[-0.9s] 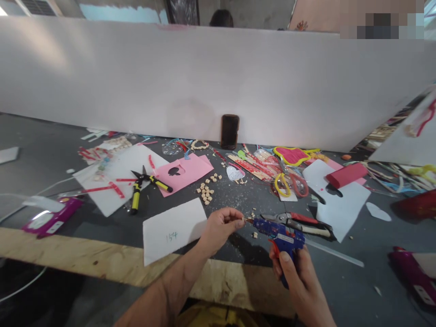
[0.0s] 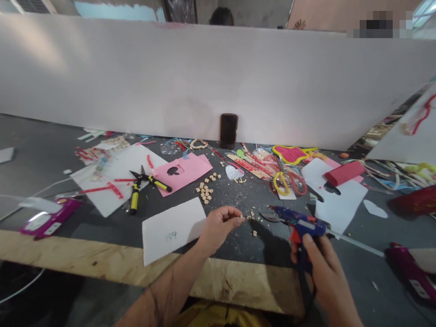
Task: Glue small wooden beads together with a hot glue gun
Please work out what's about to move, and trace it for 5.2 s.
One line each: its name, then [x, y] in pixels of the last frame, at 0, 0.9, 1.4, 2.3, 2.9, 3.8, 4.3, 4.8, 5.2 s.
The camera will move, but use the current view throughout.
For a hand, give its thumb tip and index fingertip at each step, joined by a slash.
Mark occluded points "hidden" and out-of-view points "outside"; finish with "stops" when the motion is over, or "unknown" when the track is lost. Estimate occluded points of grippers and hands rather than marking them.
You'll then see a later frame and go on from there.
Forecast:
blue hot glue gun: [302, 225] [305, 214] stops
small wooden bead: [244, 218] [248, 222] [248, 225] [251, 231] [252, 232] [253, 233] stops
left hand: [244, 218]/[241, 216] [248, 224]/[247, 224] [249, 229]/[249, 226] [251, 230]/[252, 230] [250, 232]/[255, 235] [251, 232]/[253, 233] [254, 235]/[253, 239] stops
right hand: [301, 234]/[297, 233] [274, 237]/[270, 227] [259, 233]/[254, 230] [255, 235]/[254, 231] [255, 236]/[253, 232] [257, 237]/[256, 232] [258, 237]/[256, 232] [256, 240]/[256, 231] [256, 241]/[256, 229]

